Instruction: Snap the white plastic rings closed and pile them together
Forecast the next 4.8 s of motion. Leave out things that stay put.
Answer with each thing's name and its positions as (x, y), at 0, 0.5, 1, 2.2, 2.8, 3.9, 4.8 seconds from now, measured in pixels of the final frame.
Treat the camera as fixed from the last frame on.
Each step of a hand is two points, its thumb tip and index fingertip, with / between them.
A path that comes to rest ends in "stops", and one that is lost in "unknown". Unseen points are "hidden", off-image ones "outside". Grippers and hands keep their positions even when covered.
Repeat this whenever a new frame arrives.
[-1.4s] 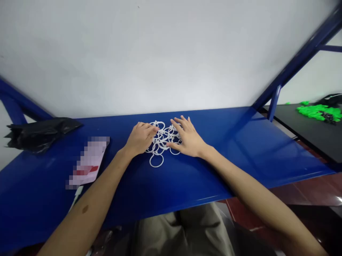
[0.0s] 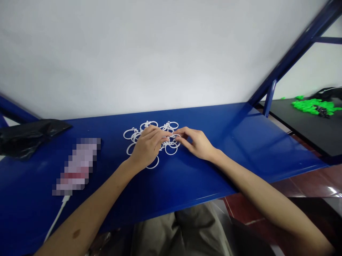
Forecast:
white plastic ring: (174, 138) (172, 143) (205, 126) (207, 122) stops
white plastic ring: (171, 149) (171, 149) (171, 149) (178, 144) (207, 126) stops
white plastic ring: hidden hidden hidden hidden (172, 141) (177, 150) (187, 133)
left hand: (168, 137)/(172, 136) (167, 138)/(171, 141) (163, 144)/(170, 140) (170, 141)/(174, 138) (169, 141)/(171, 143) (173, 143)/(171, 145) (175, 148)/(172, 141)
right hand: (177, 139)/(174, 135) (176, 148)/(174, 150) (206, 121)/(203, 119) (178, 141)/(176, 141) (207, 117)/(206, 116) (176, 146)/(173, 146) (187, 128)/(183, 129)

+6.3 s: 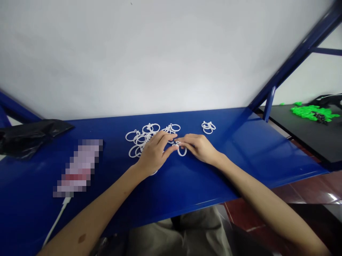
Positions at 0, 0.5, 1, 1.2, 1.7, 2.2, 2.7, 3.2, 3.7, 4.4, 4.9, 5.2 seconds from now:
white plastic ring: (182, 150) (178, 152) (187, 137) (208, 126) (209, 127) hidden hidden hidden hidden hidden hidden hidden
white plastic ring: hidden hidden (170, 147) (169, 147) (172, 149) (179, 143) (176, 144) (180, 150) (179, 151) (205, 122) (208, 126) hidden
left hand: (177, 146)/(178, 139) (170, 142)/(171, 147) (174, 147)/(173, 142) (173, 152)/(171, 146) (173, 151)/(170, 153) (176, 146)/(173, 148) (177, 146)/(178, 143) (176, 146)/(172, 150) (174, 145)/(171, 150) (171, 144)/(170, 138) (169, 147)/(166, 148) (172, 147)/(168, 144)
right hand: (181, 144)/(176, 143) (179, 148)/(173, 147) (189, 133)/(183, 131) (208, 122)/(205, 122) (213, 120)/(212, 121) (175, 145)/(179, 148) (176, 147)/(178, 148) (180, 145)/(175, 145) (178, 146)/(175, 146) (207, 117)/(207, 118) (213, 117)/(212, 120) (215, 113)/(213, 116)

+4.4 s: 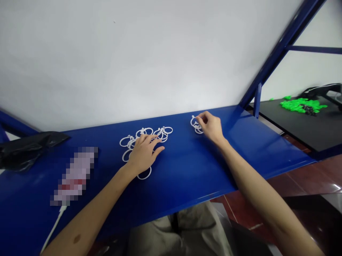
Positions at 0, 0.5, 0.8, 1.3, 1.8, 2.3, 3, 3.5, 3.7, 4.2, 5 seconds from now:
white plastic ring: hidden (162, 145) (163, 145) (167, 146) (173, 150) (173, 150) (173, 149) (174, 146) (171, 152) (172, 152) (193, 129)
white plastic ring: hidden hidden hidden (165, 145) (167, 144) (166, 152) (162, 149) (159, 147) (160, 147) (161, 148) (163, 148)
left hand: (162, 146)/(162, 141) (161, 149)/(158, 150) (164, 149)/(160, 147) (168, 151)/(166, 139) (162, 143)/(159, 142) (160, 147)/(167, 141) (168, 154)/(167, 157) (166, 149)/(164, 146) (164, 147)/(166, 146) (163, 145)/(165, 147) (165, 151)/(162, 154)
right hand: (196, 117)/(196, 119) (204, 117)/(203, 120) (204, 114)/(203, 117) (170, 144)/(169, 145) (174, 143)/(171, 144) (172, 143)/(171, 143) (173, 143)/(171, 144) (174, 141)/(173, 141) (169, 147)/(170, 149) (170, 148)/(168, 150) (197, 123)/(195, 123)

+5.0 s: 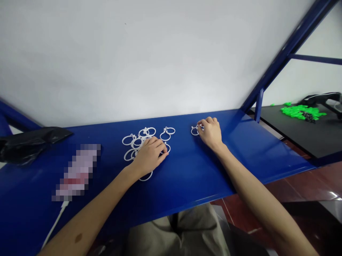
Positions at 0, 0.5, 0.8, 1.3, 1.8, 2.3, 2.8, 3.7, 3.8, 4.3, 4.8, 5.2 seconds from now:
white plastic ring: (166, 149) (172, 150) (174, 150) (175, 148) (175, 156) (172, 154) (168, 148) (193, 127) stops
white plastic ring: (170, 131) (170, 131) (170, 131) (170, 131) (170, 131) (170, 131) (170, 131) (174, 132) (175, 134) (176, 141) (172, 151) (175, 151)
left hand: (167, 151)/(165, 154) (175, 156)/(173, 155) (167, 149)/(174, 140) (169, 148)/(169, 146) (168, 147)/(168, 151) (165, 144)/(169, 149) (160, 140)/(164, 145) (175, 133)/(174, 135) (174, 136)/(173, 138) (173, 147)/(172, 148) (168, 141)/(168, 144) (170, 142)/(169, 146)
right hand: (200, 125)/(198, 125) (172, 146)/(171, 147) (172, 147)/(171, 149) (177, 136)/(174, 145) (170, 152)/(172, 156) (171, 148)/(173, 151) (171, 152)/(167, 147) (191, 127)/(191, 128) (190, 127)/(191, 127) (175, 139)/(173, 138) (173, 146)/(169, 146) (173, 147)/(168, 146)

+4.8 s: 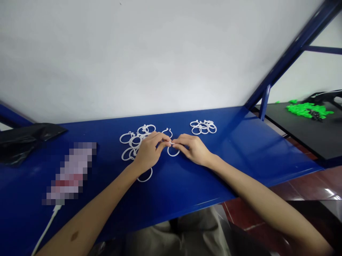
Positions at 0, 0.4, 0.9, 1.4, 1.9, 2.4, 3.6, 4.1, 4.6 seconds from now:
white plastic ring: (173, 150) (176, 151) (175, 154) (174, 153) (172, 140) (205, 125) hidden hidden hidden
white plastic ring: (167, 134) (167, 134) (167, 134) (167, 134) (167, 134) (167, 139) (177, 152) (178, 151) (206, 132)
left hand: (169, 139)/(169, 143) (171, 141)/(169, 145) (169, 142)/(168, 148) (168, 140)/(168, 146) (167, 136)/(167, 133) (168, 144)/(166, 143) (173, 143)/(172, 145) (173, 145)/(168, 143) (155, 137)/(152, 134)
right hand: (174, 145)/(169, 145) (174, 146)/(168, 145) (175, 148)/(171, 150) (173, 148)/(172, 148) (176, 144)/(172, 143) (201, 122)/(200, 123) (175, 146)/(174, 148) (176, 146)/(173, 148) (208, 127)/(202, 129)

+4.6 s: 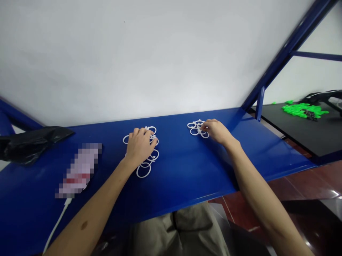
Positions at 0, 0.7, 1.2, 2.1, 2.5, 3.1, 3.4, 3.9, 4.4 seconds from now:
white plastic ring: hidden (152, 134) (159, 133) (169, 142) (173, 146) (174, 154) (196, 127) (201, 127) hidden
white plastic ring: hidden hidden hidden (152, 129) (152, 129) (152, 129) (152, 129) (152, 133) (162, 136)
left hand: (156, 138)/(153, 136) (153, 137)/(153, 137) (160, 134)/(158, 137) (170, 140)/(166, 142) (171, 139)/(165, 144) (174, 144)/(170, 148) (158, 135)/(158, 131) (154, 138)/(155, 137) (162, 140)/(162, 140)
right hand: (206, 128)/(201, 130) (194, 130)/(190, 131) (179, 141)/(176, 140) (173, 148)/(173, 142) (176, 141)/(174, 141) (173, 149)/(174, 152) (196, 123)/(192, 124) (204, 124)/(203, 124) (189, 127)/(189, 128)

